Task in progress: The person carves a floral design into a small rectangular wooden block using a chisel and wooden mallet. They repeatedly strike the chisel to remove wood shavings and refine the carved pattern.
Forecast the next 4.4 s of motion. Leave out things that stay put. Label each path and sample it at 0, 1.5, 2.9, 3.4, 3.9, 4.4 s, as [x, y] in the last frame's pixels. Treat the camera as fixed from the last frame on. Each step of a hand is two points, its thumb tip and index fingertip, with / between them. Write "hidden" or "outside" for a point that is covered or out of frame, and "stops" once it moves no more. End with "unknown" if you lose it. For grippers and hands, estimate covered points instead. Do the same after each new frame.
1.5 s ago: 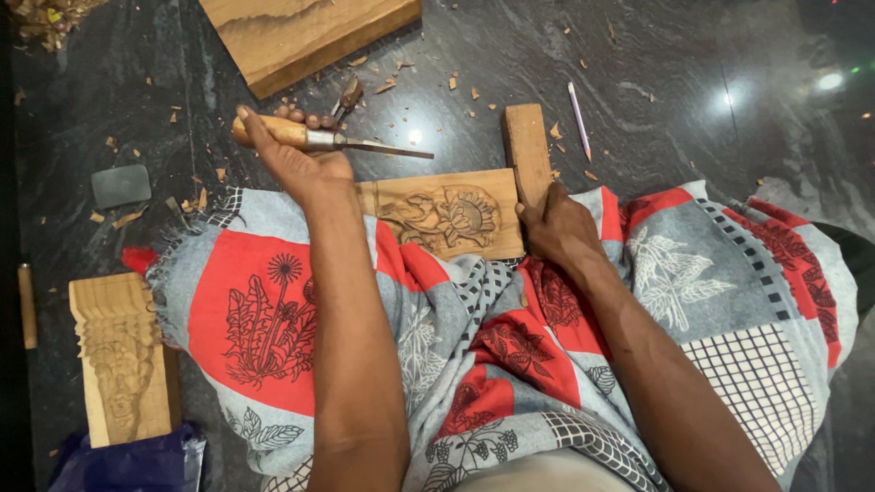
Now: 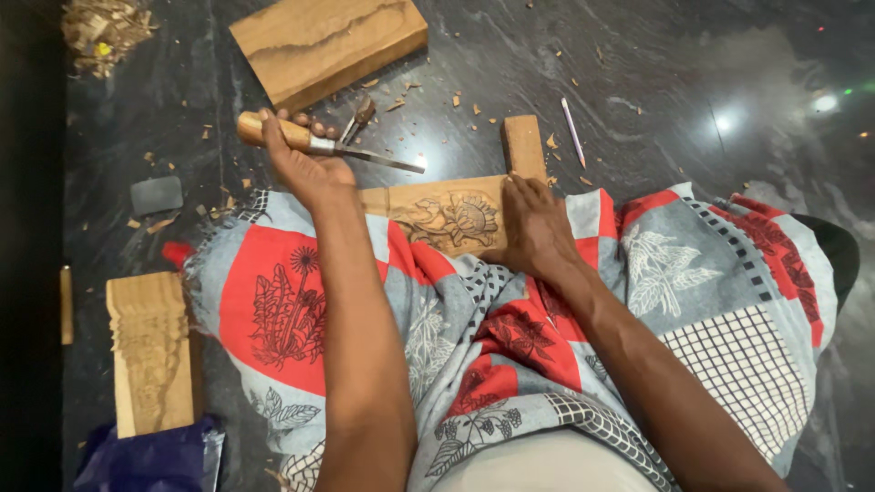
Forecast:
wooden-handled chisel: [328, 146] [457, 96] [465, 103] [466, 105] [465, 108] [454, 99]
wooden block mallet: [528, 171] [535, 184] [562, 134] [551, 89] [540, 42] [657, 111]
small wooden block with floral carving: [435, 219] [454, 207] stops
left hand: [261, 115]/[278, 117] [487, 35]/[472, 62] [494, 66]/[484, 73] [493, 71]/[482, 74] [501, 76]/[491, 71] [476, 32]/[465, 62]
right hand: [484, 257]/[506, 181] [531, 234]/[549, 199] [551, 186]/[565, 166] unknown

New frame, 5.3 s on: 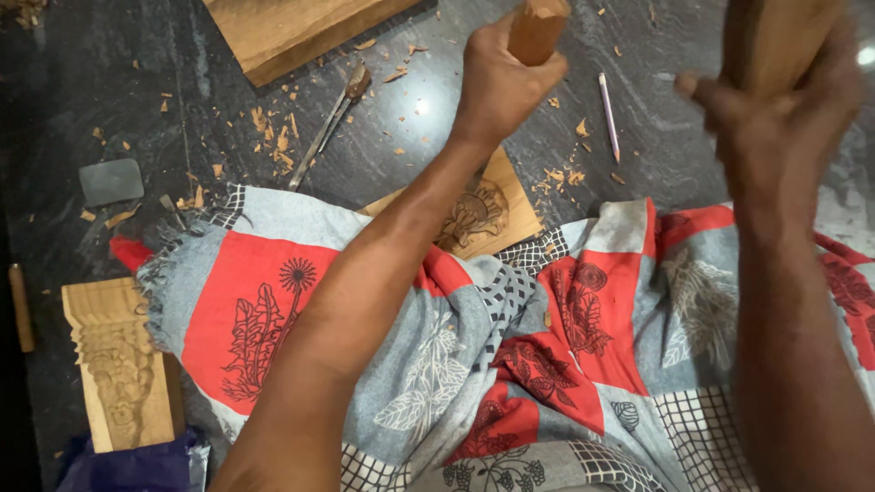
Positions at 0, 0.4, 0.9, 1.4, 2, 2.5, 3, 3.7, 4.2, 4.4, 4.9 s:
wooden-handled chisel: [506, 96] [512, 98] [516, 104] [506, 74] [520, 88] [529, 96] [546, 107] [547, 108] [538, 87] [607, 162] [598, 156]
wooden block mallet: [779, 48] [719, 24] [653, 41] [767, 100] [761, 107] [775, 95] [713, 43] [731, 45] [821, 83] [843, 88] [847, 124]
left hand: [557, 48]/[550, 35] [561, 58]/[553, 45] [573, 77]/[564, 68] outside/[542, 26] [588, 17]/[571, 36] [602, 48]/[588, 37] [607, 77]/[603, 51] [608, 84]/[609, 57] [628, 56]/outside [693, 167]/[680, 69] [680, 139]/[658, 80]
right hand: [690, 89]/[769, 44] [671, 54]/[707, 5] [670, 105]/[721, 17] [689, 185]/[735, 163] [682, 183]/[727, 157] [691, 169]/[742, 136] [726, 63]/[768, 40] [677, 97]/[752, 28] [717, 162]/[759, 143] [735, 162]/[785, 143] [758, 157]/[800, 142]

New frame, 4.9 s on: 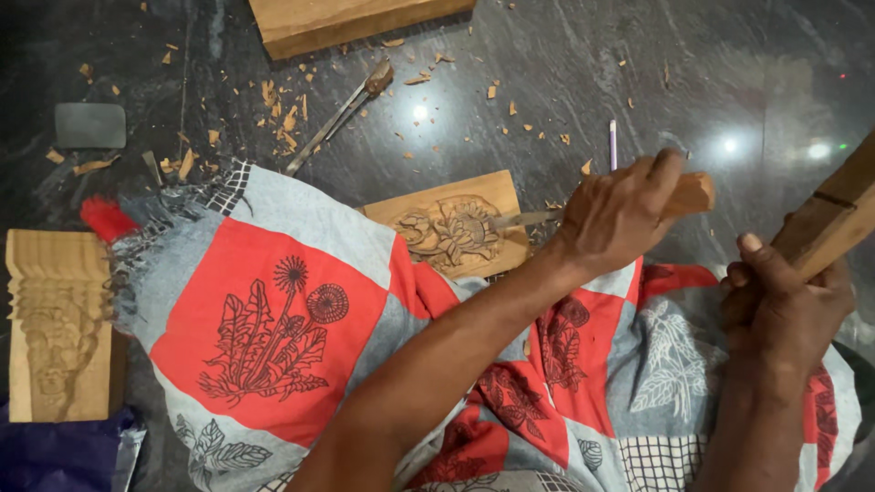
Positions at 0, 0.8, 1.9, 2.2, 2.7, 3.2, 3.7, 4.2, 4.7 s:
wooden-handled chisel: [602, 208] [600, 204] [597, 184] [600, 179] [615, 223] [609, 217] [603, 204] [603, 213] [605, 221]
wooden block mallet: [824, 225] [834, 219] [847, 196] [753, 151] [855, 246] [849, 234] [866, 264] outside [851, 273]
left hand: [679, 208]/[674, 150] [670, 201]/[666, 155] [651, 181]/[652, 142] [648, 164]/[648, 118] [682, 225]/[688, 198] [672, 219]/[675, 184] [665, 208]/[673, 162] [665, 225]/[673, 174] [658, 219]/[661, 199]
right hand: [745, 239]/[780, 232] [746, 243]/[787, 238] [732, 216]/[795, 192] [720, 203]/[785, 165] [753, 263]/[808, 257] [741, 264]/[798, 256] [774, 260]/[830, 262] [853, 282]/[850, 296] [707, 291]/[784, 258]

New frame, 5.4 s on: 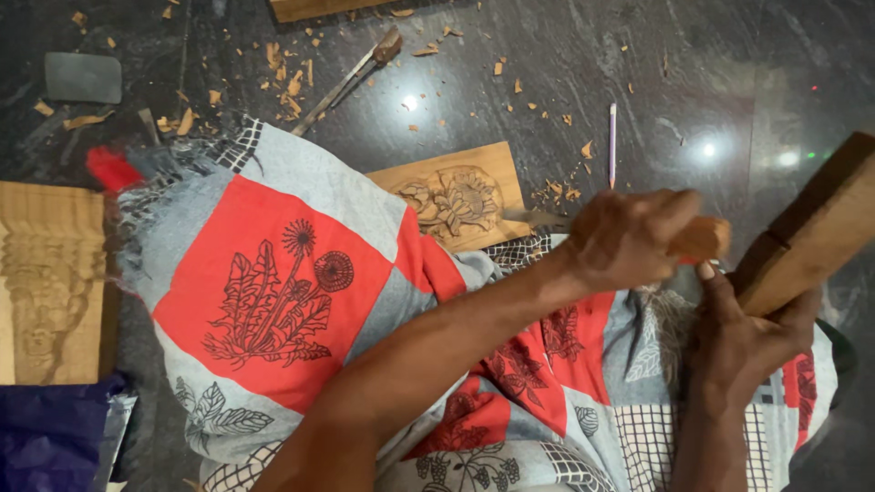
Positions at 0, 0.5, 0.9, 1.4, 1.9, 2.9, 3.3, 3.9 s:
wooden-handled chisel: [612, 227] [597, 215] [597, 214] [592, 220] [590, 220] [597, 185] [598, 172] [596, 166]
wooden block mallet: [801, 239] [801, 240] [828, 287] [802, 268] [772, 278] [751, 261] [844, 242] [751, 158]
left hand: [698, 242]/[686, 217] [659, 226]/[660, 197] [646, 224]/[653, 197] [647, 233]/[656, 205] [645, 235]/[651, 211] [668, 192]/[665, 152] [655, 166]/[662, 133] [651, 162]/[656, 128]
right hand: [706, 273]/[782, 257] [701, 272]/[777, 256] [720, 268]/[814, 260] [683, 287]/[751, 285] [666, 305]/[750, 293] [662, 300]/[728, 287] [747, 239]/[814, 231] [693, 220]/[773, 184]

